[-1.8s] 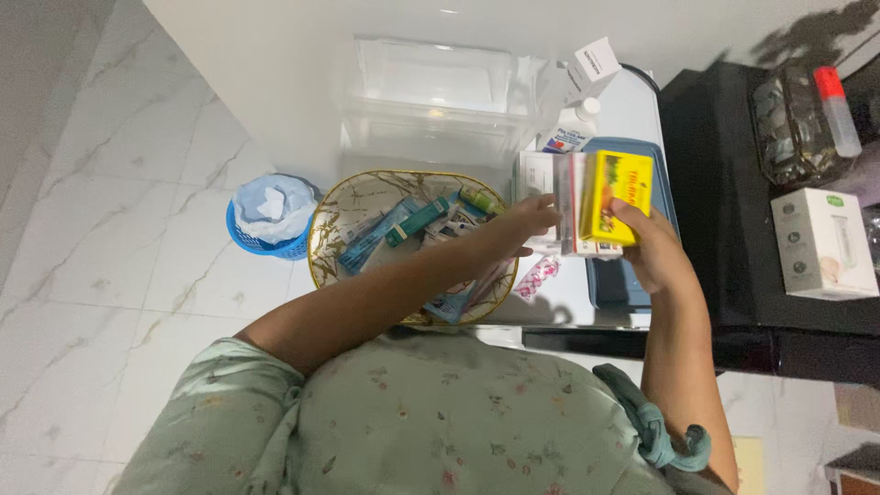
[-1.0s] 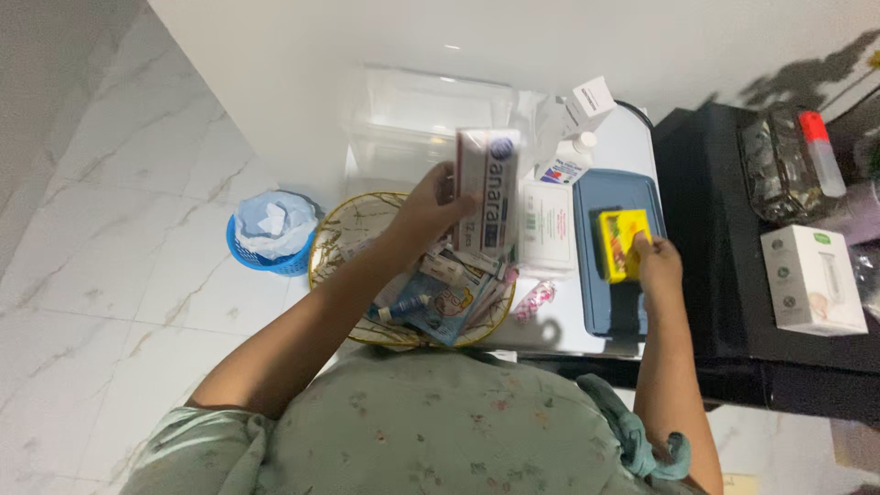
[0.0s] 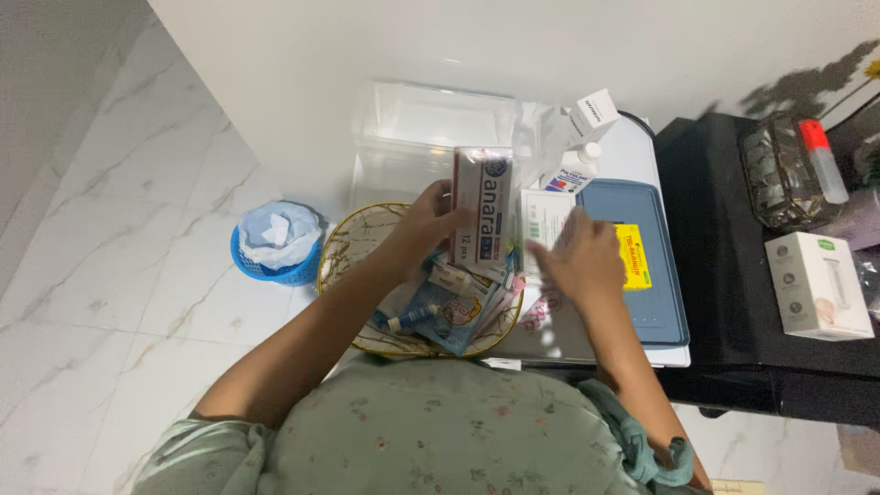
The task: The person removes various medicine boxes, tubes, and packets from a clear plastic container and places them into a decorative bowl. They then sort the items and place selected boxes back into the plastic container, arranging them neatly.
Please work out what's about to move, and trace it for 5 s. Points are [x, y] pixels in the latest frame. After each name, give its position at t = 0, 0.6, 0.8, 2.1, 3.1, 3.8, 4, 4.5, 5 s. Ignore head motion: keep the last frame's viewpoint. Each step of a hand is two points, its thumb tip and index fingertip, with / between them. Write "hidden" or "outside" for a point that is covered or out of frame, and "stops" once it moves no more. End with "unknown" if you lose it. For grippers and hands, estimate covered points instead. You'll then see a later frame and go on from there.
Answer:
white Anara bandage pack: [483, 208] [482, 208] [498, 218] [458, 230] [456, 206] [446, 207] [429, 202] [372, 202] [298, 230]
green and white gauze box: [546, 223] [605, 216] [559, 226] [512, 214] [497, 189] [486, 178] [466, 158] [403, 139] [317, 172]
green and white gauze box: hidden [542, 236] [542, 235] [543, 226] [519, 201] [505, 199] [505, 200] [553, 67] [423, 119]
left hand: [473, 211]/[466, 191] [469, 199]/[486, 212] [483, 209]/[501, 226] [441, 216]/[464, 226] [441, 200]/[461, 210] [432, 196]/[447, 202] [416, 194]/[433, 198] [353, 190]/[385, 179] [275, 223]/[300, 203]
right hand: [530, 251]/[580, 210] [643, 225]/[583, 211] [592, 227]/[538, 230] [526, 241]/[573, 218] [517, 199]/[517, 185] [491, 225]/[496, 197] [502, 226]/[510, 194] [566, 112]/[591, 56] [452, 137]/[446, 105]

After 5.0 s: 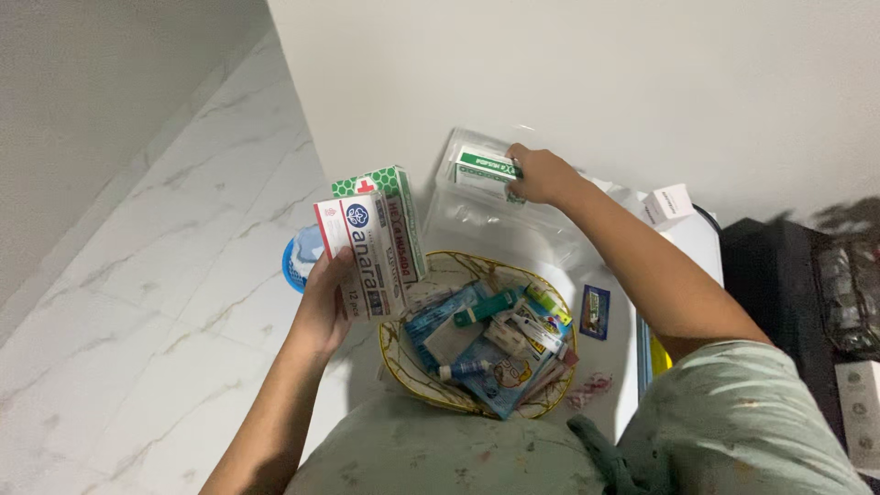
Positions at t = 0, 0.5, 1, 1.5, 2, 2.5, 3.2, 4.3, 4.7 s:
white Anara bandage pack: [360, 256] [368, 259] [374, 250] [425, 231] [480, 123] [485, 180] [482, 211] [473, 211] [475, 207]
green and white gauze box: [392, 210] [399, 215] [411, 208] [448, 174] [480, 73] [480, 162] [476, 175] [486, 172] [486, 172]
green and white gauze box: [488, 170] [485, 170] [485, 168] [488, 153] stops
left hand: [344, 247]/[367, 231] [349, 250]/[373, 233] [361, 241]/[382, 228] [402, 219]/[435, 214] [443, 130]/[400, 93] [453, 178]/[452, 153] [450, 179]/[452, 156] [430, 168]/[427, 150] [428, 171]/[429, 151]
right hand: [512, 189]/[511, 159] [505, 195]/[510, 165] [510, 183]/[511, 163] [483, 174]/[473, 162] [489, 160]/[514, 76] [511, 186]/[494, 152] [510, 201]/[478, 175] [519, 218]/[519, 220] [522, 200]/[523, 208]

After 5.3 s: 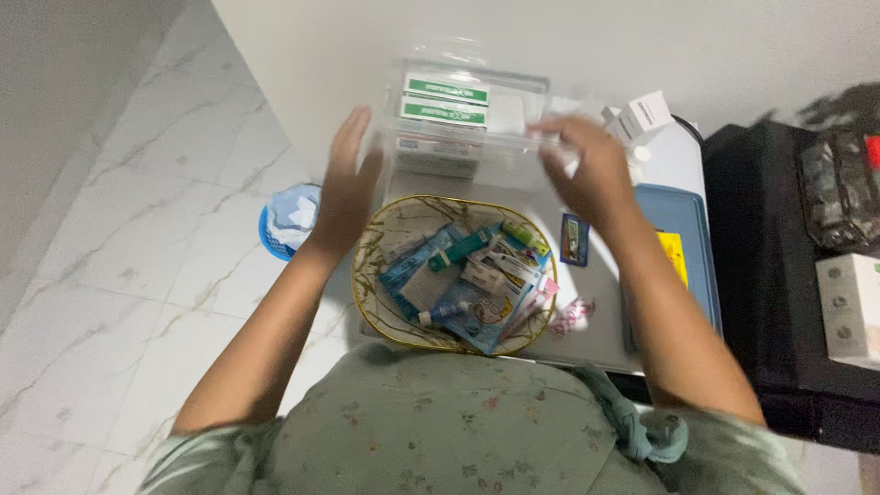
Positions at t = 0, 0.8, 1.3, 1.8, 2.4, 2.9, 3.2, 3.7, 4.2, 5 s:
blue Kool Fever packet: [490, 302] [490, 302] [490, 302] [490, 302] [504, 302] [503, 286] [504, 280] [497, 272] [518, 264] [544, 262]
pink Kool Fever packets: [539, 298] [539, 298] [539, 298] [539, 298] [539, 298] [541, 307] [540, 300] [532, 293] [553, 279] [590, 255]
small teal box: [459, 250] [561, 231] [504, 273] [475, 248] [485, 240] stops
small beige bandage roll: [483, 276] [487, 289] [463, 241] [446, 236] [425, 248] [425, 248] [425, 248] [425, 248] [425, 248] hidden
left hand: [378, 153]/[366, 115] [488, 293]/[496, 263] [452, 240]/[447, 219] [433, 227]/[432, 220] [484, 345]/[502, 315] [490, 359]/[507, 322] [485, 349]/[508, 312] [478, 334]/[496, 295] [506, 325]/[528, 292] [495, 242]/[504, 233]
right hand: [543, 154]/[536, 130] [564, 223]/[558, 213] [497, 288]/[502, 250] [474, 252]/[462, 220] [545, 291]/[538, 272] [558, 288]/[564, 274] [558, 279]/[571, 273] [540, 309]/[537, 284] [555, 270]/[548, 268] [569, 274]/[596, 233]

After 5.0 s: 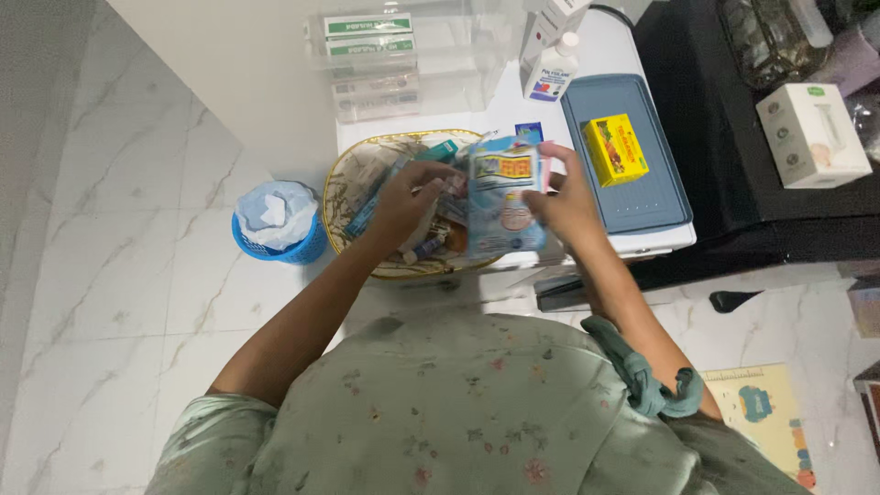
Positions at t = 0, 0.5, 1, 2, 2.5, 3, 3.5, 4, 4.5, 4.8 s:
blue Kool Fever packet: [505, 197] [461, 158] [411, 143] [364, 131] [342, 125] [434, 140] [443, 139] [456, 147] [454, 120] outside
pink Kool Fever packets: [543, 176] [515, 133] [491, 144] [524, 150] [551, 149] [498, 115] [485, 129] hidden hidden hidden
white Hansaplast packet: hidden hidden hidden [464, 148] [487, 185] [418, 245] stops
left hand: [442, 184]/[450, 173] [466, 178]/[453, 156] [411, 152]/[412, 145] [343, 133]/[358, 119] [326, 128]/[343, 115] [417, 149]/[425, 143] [435, 162]/[418, 131] [424, 192]/[418, 169] [403, 130]/[403, 118] [386, 19]/[373, 17]
right hand: [526, 200]/[544, 150] [500, 162]/[502, 134] [496, 149]/[486, 141] [500, 149]/[503, 136] [559, 128]/[572, 139] [489, 135]/[484, 143] [443, 166]/[453, 140] [472, 149]/[505, 65] [471, 125]/[472, 112] outside

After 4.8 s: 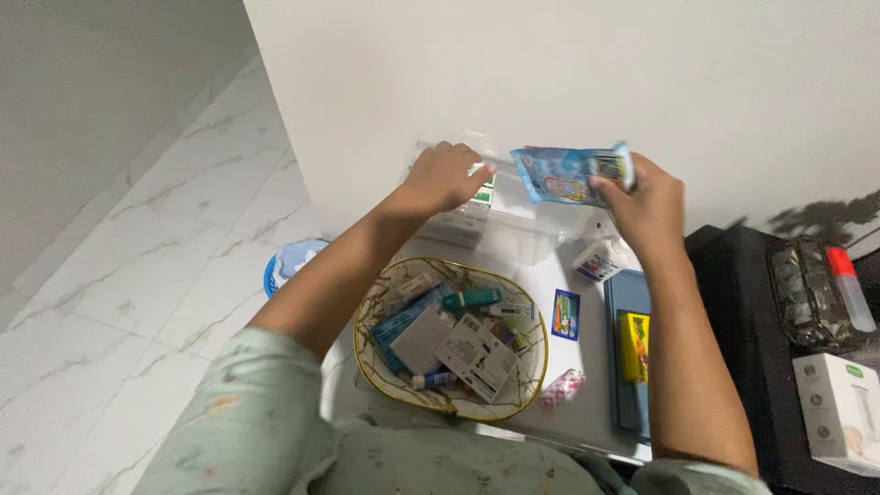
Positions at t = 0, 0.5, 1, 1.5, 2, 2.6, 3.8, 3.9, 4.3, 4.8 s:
blue Kool Fever packet: [572, 175] [512, 157] [457, 148] [424, 142] [424, 144] [432, 142] [468, 145] stops
small teal box: [472, 298] [472, 298] [472, 298] [472, 298] [472, 298] [472, 298] [467, 300] [469, 304] [526, 316] [509, 336]
clear zip bag of pills: [422, 341] [422, 341] [422, 341] [422, 341] [422, 341] [422, 341] [434, 333] [434, 331] [434, 313] [406, 289]
left hand: [493, 168]/[480, 160] [490, 180]/[469, 172] [469, 186]/[456, 178] [475, 201]/[449, 189] [481, 197]/[459, 182] [481, 193]/[449, 183] [434, 335]/[424, 295] [435, 343]/[419, 307] [422, 307]/[408, 289] [397, 277]/[415, 281]
right hand: [594, 182]/[604, 168] [531, 156]/[540, 149] [472, 151]/[471, 145] [438, 150]/[435, 136] [433, 134]/[441, 135] [448, 125]/[446, 124] [483, 312]/[475, 285] [483, 308]/[479, 285] [531, 311]/[533, 292] [522, 337]/[516, 315]

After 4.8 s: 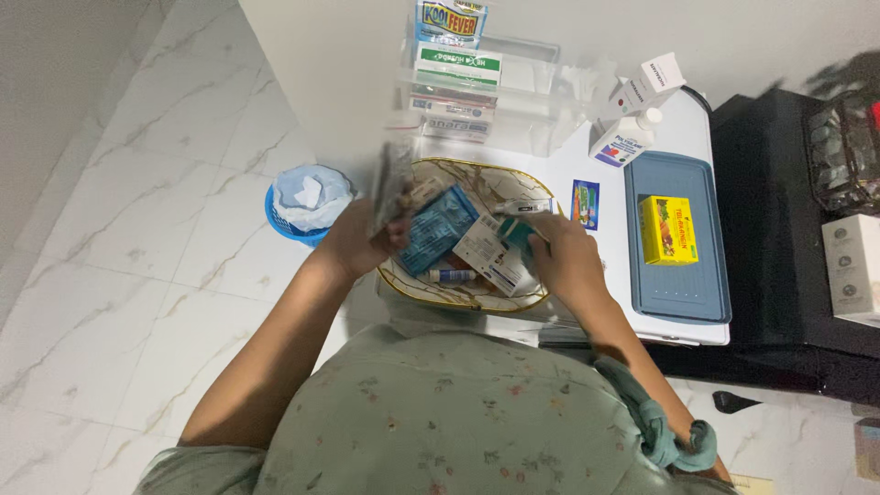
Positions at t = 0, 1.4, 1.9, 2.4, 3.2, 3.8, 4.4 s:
small teal box: [517, 234] [544, 238] stops
white Hansaplast packet: [492, 254] [492, 254] [492, 254] [492, 254] [496, 229] [555, 201] [543, 187]
clear zip bag of pills: [390, 186] [392, 180] [384, 174] [424, 178] [453, 160] [453, 163] [461, 160]
blue zip bag: [436, 230] [433, 232] [462, 186] [481, 178] [417, 185] [419, 185] [425, 184]
left hand: [390, 188]/[410, 191] [388, 181]/[404, 182] [378, 167]/[395, 164] [406, 160]/[442, 173] [411, 188]/[420, 182] [415, 188]/[419, 178] [420, 190]/[423, 179]
right hand: [532, 238]/[525, 215] [436, 233]/[477, 181] [486, 175]/[492, 161] [494, 137]/[488, 117] [499, 235]/[498, 203] [566, 189]/[585, 150] [503, 228]/[504, 202]

